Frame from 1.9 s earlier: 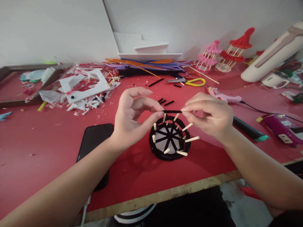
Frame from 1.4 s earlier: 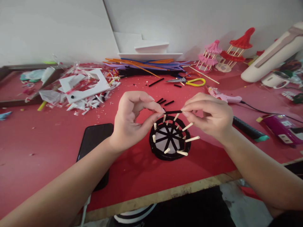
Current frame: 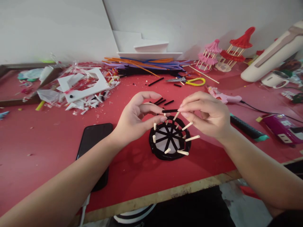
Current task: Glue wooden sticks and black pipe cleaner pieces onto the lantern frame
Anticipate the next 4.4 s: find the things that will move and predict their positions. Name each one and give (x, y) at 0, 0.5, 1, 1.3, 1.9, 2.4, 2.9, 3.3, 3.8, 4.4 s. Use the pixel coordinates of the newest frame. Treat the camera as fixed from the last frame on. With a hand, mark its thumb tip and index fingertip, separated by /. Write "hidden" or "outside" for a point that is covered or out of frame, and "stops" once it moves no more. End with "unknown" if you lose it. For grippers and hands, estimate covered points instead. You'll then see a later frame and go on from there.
black lantern frame with wooden sticks: (170, 137) (170, 137) (170, 138) (169, 138) (169, 138) (169, 138) (169, 139) (169, 139) (169, 139) (169, 119)
short black pipe cleaner piece: (171, 111) (171, 111) (172, 111) (172, 111) (172, 111) (172, 111) (172, 111) (172, 111) (172, 111) (153, 103)
left hand: (167, 119)/(158, 100) (167, 119)/(157, 100) (167, 119)/(157, 101) (167, 119)/(158, 101) (166, 119)/(158, 102) (166, 119)/(158, 102) (168, 121)/(162, 115) (169, 120)/(157, 111) (169, 120)/(155, 107) (166, 122)/(146, 101)
right hand: (184, 113)/(179, 114) (183, 115)/(180, 114) (186, 111)/(177, 106) (189, 114)/(166, 112) (189, 118)/(165, 115) (190, 116)/(166, 110) (191, 116)/(168, 112) (188, 116)/(166, 115) (190, 113)/(169, 110) (210, 117)/(184, 94)

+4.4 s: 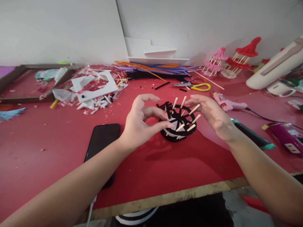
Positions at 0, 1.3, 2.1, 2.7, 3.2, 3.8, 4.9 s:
black lantern frame with wooden sticks: (178, 122) (174, 123) (175, 131) (174, 130) (165, 128) (161, 131) (162, 130)
pink hot glue gun: (229, 104) (224, 102) (224, 101) (211, 101) (207, 100) (219, 111) (217, 111)
left hand: (174, 125)/(156, 104) (176, 140)/(168, 104) (163, 122)/(168, 107) (177, 153)/(161, 110) (161, 143)/(151, 104) (156, 145)/(156, 112) (158, 144)/(156, 113)
right hand: (218, 122)/(192, 98) (229, 107)/(226, 102) (210, 113)/(207, 107) (202, 118)/(197, 113) (201, 120)/(196, 116) (210, 122)/(207, 116) (209, 121)/(208, 116)

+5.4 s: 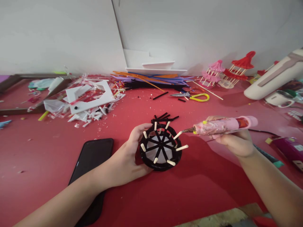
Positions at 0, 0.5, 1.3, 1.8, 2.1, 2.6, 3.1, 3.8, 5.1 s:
pink hot glue gun: (221, 126) (222, 126) (229, 139) (229, 139) (228, 139) (224, 138) (231, 134) (230, 134) hidden
short black pipe cleaner piece: (162, 120) (162, 120) (162, 120) (162, 120) (162, 120) (162, 120) (158, 116) stops
left hand: (156, 164)/(155, 128) (155, 163)/(154, 128) (157, 164)/(156, 127) (156, 165)/(155, 128) (158, 166)/(156, 128) (157, 165)/(156, 128) (155, 159)/(150, 126) stops
right hand: (214, 136)/(211, 131) (214, 135)/(209, 127) (216, 139)/(213, 135) (217, 139)/(213, 135) (217, 139)/(213, 135) (214, 138)/(213, 136) (217, 136)/(216, 138) (215, 139)/(217, 138) unknown

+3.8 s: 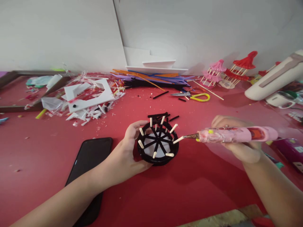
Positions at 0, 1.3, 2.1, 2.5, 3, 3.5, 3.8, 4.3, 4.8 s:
black lantern frame with wooden sticks: (158, 143) (158, 142) (163, 169) (163, 169) (164, 179) (164, 182) (163, 183) (164, 182) (165, 180)
pink hot glue gun: (231, 135) hidden (206, 110) (201, 113) (201, 115) (210, 129) stops
short black pipe cleaner piece: (158, 115) (158, 115) (144, 157) (144, 157) (143, 172) (143, 175) (142, 178) (142, 178) (145, 173)
short black pipe cleaner piece: (174, 118) (174, 118) (174, 118) (174, 118) (174, 118) (174, 118) (174, 118) (176, 121) (169, 144)
left hand: (154, 159)/(150, 125) (156, 159)/(149, 125) (135, 185)/(138, 148) (152, 145)/(161, 133) (167, 166)/(178, 152) (165, 165)/(179, 155) (164, 164)/(180, 157) (163, 164)/(179, 155) (164, 164)/(176, 153)

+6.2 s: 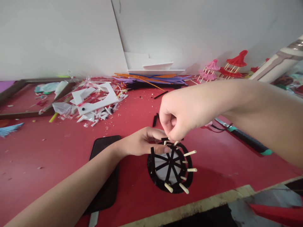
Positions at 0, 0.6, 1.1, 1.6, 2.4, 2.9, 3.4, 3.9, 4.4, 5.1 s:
black lantern frame with wooden sticks: (169, 166) (170, 166) (170, 166) (170, 167) (170, 168) (170, 167) (170, 167) (170, 167) (170, 166) (172, 146)
short black pipe cleaner piece: (152, 162) (152, 162) (153, 162) (153, 162) (154, 163) (153, 163) (153, 162) (153, 162) (152, 162) (158, 148)
short black pipe cleaner piece: (172, 139) (172, 140) (172, 138) (172, 140) (170, 140) (170, 140) (171, 140) (172, 139) (171, 140) (166, 123)
left hand: (169, 152)/(168, 155) (169, 152)/(168, 156) (170, 153)/(171, 155) (169, 152)/(164, 156) (170, 153)/(167, 158) (170, 153)/(168, 158) (169, 152)/(169, 155) (170, 152)/(177, 152) (170, 152)/(177, 153) (170, 138)/(172, 127)
right hand: (175, 136)/(181, 137) (175, 137)/(180, 139) (176, 137)/(182, 138) (175, 137)/(182, 139) (180, 141)/(168, 145) (178, 139)/(169, 144) (177, 137)/(168, 143) (192, 139)/(184, 142) (191, 143)/(182, 144) (194, 142)/(185, 126)

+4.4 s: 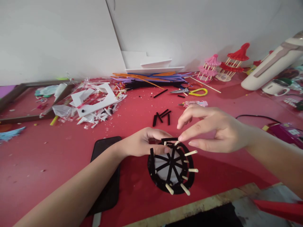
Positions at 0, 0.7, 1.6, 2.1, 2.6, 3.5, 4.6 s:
black lantern frame with wooden sticks: (171, 166) (172, 146) (175, 158) (176, 160) (175, 171) (174, 171) (176, 170)
pink hot glue gun: (197, 105) (197, 105) (197, 105) (197, 105) (197, 105) (200, 107) (205, 102)
short black pipe cleaner piece: (153, 163) (159, 148) (183, 180) (187, 183) (189, 198) (187, 200) (195, 196)
short black pipe cleaner piece: (171, 139) (166, 123) (159, 146) (160, 155) (156, 170) (155, 171) (160, 172)
left hand: (170, 152)/(178, 153) (171, 137)/(172, 127) (162, 137)/(162, 144) (172, 144)/(172, 138) (179, 154)/(175, 141) (177, 150)/(173, 152) (165, 151)/(182, 153)
right hand: (191, 143)/(182, 144) (195, 141)/(185, 125) (184, 142)/(179, 138) (181, 141)/(179, 140) (178, 147)/(180, 144) (208, 107)/(206, 107) (206, 110)/(207, 109)

